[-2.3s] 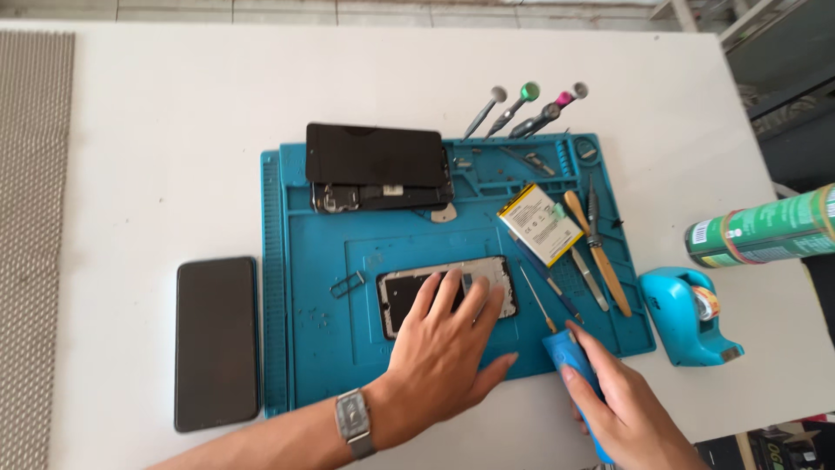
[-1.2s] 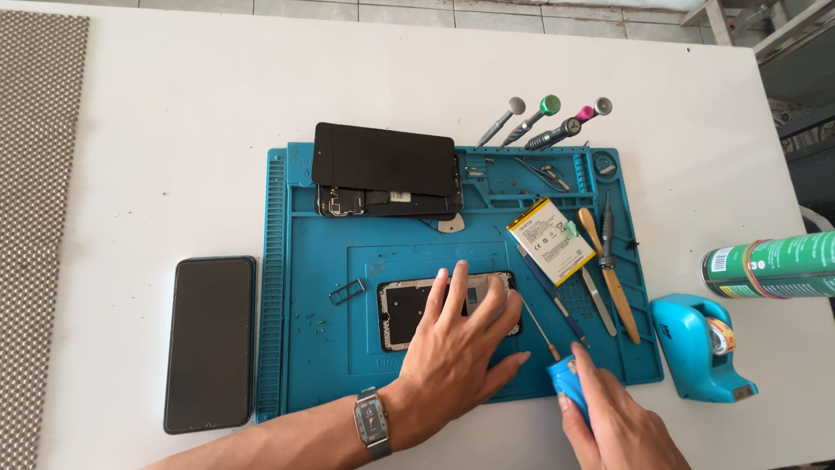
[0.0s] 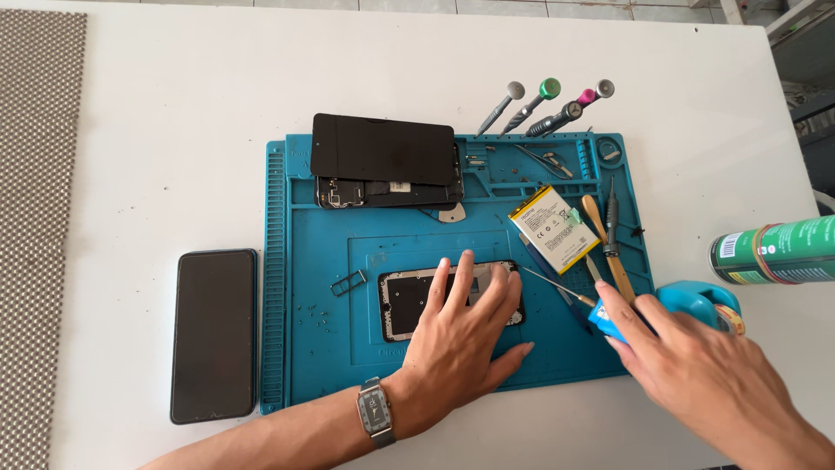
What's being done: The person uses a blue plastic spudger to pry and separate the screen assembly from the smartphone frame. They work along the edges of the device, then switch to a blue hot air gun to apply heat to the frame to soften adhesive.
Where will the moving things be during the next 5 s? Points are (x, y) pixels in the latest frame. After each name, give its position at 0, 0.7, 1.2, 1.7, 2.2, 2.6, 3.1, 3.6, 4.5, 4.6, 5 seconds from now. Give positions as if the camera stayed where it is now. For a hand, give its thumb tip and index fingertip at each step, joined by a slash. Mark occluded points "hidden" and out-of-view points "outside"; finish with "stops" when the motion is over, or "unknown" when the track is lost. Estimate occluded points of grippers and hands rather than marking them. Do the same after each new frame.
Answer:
smartphone frame with black and silver interior: (450, 302) (452, 302) (453, 300) (456, 307) (459, 306) (457, 305) (459, 306) (459, 303) (481, 307) stops
blue handheld tool with thin metal tip: (616, 322) (624, 264) (631, 333) (580, 372) (577, 374) (574, 369) (574, 366) (596, 333) (561, 388) (554, 405) (536, 420)
left hand: (527, 353)/(511, 281) (527, 352)/(514, 279) (525, 350)/(513, 277) (526, 344)/(517, 280) (527, 340)/(518, 276) (527, 339)/(517, 273) (523, 343)/(514, 277) (513, 352)/(510, 283) (495, 406)/(502, 313) (496, 396)/(500, 312) (501, 383)/(504, 330)
right hand: (625, 356)/(609, 286) (647, 286)/(593, 245) (616, 361)/(622, 291) (572, 389)/(578, 324) (570, 392)/(582, 325) (564, 390)/(578, 321) (566, 390)/(574, 318) (590, 352)/(597, 291) (560, 403)/(568, 341) (551, 423)/(563, 362) (532, 430)/(548, 379)

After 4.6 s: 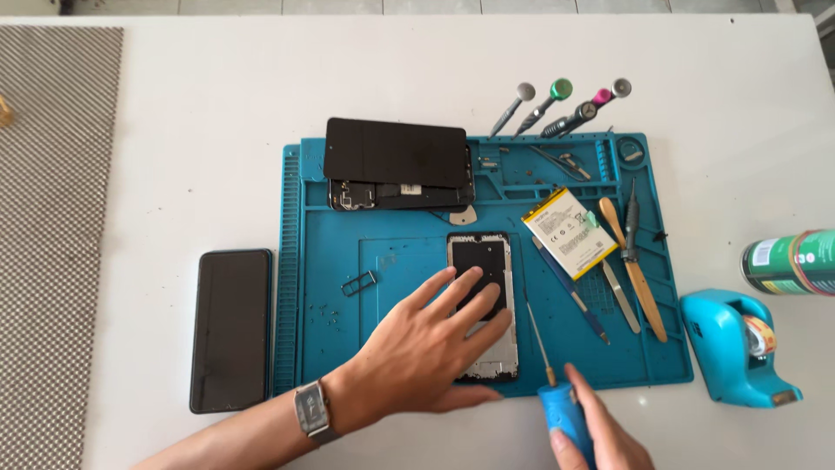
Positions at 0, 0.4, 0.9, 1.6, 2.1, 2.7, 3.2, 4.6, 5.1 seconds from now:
blue handheld tool with thin metal tip: (562, 411) (545, 425) (548, 414) (563, 405) (569, 395) (574, 376) (578, 366) (591, 333) (576, 334)
left hand: (494, 400)/(501, 313) (500, 386)/(505, 331) (499, 385)/(504, 328) (501, 385)/(502, 316) (502, 387)/(503, 318) (504, 390)/(498, 307) (507, 366)/(496, 301) (512, 372)/(490, 275) (510, 376)/(493, 277)
right hand: (559, 430)/(575, 367) (541, 435)/(560, 384) (543, 428)/(567, 375) (557, 423)/(577, 353) (567, 419)/(579, 344) (569, 398)/(578, 321) (571, 388)/(581, 312) (580, 351)/(598, 280) (564, 356)/(569, 280)

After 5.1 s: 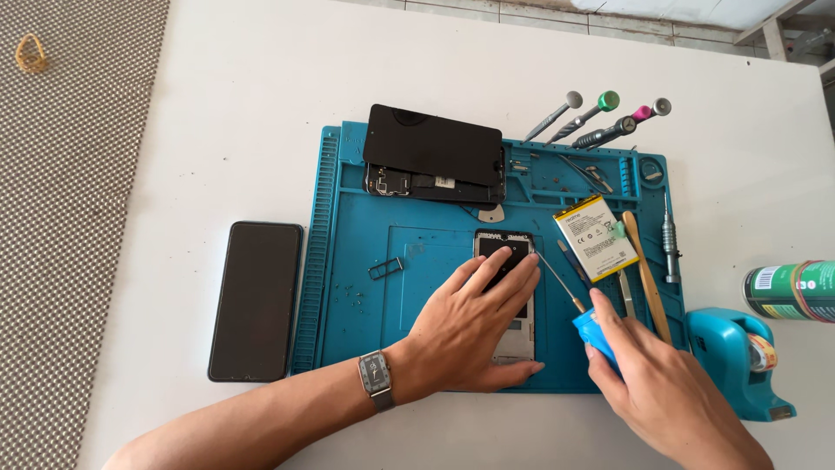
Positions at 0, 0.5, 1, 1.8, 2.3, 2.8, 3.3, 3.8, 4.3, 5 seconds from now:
smartphone frame with black and silver interior: (504, 303) (504, 302) (504, 302) (504, 301) (504, 302) (504, 302) (503, 303) (483, 316) (471, 290) (466, 292)
blue handheld tool with thin metal tip: (599, 336) (601, 325) (576, 335) (570, 333) (577, 331) (594, 311) (580, 275) (575, 303) (575, 418) (552, 415)
left hand: (536, 369)/(526, 274) (535, 369)/(525, 275) (534, 368)/(526, 273) (535, 366)/(529, 269) (536, 366)/(529, 269) (535, 380)/(525, 270) (522, 382)/(527, 283) (499, 358)/(496, 265) (479, 328)/(528, 309) (502, 349)/(531, 304)
right hand: (586, 356)/(595, 284) (591, 349)/(603, 279) (565, 357)/(583, 287) (557, 353)/(582, 289) (566, 349)/(581, 282) (592, 336)/(586, 264) (553, 288)/(572, 238) (559, 313)/(558, 278) (573, 429)/(592, 375) (552, 423)/(567, 367)

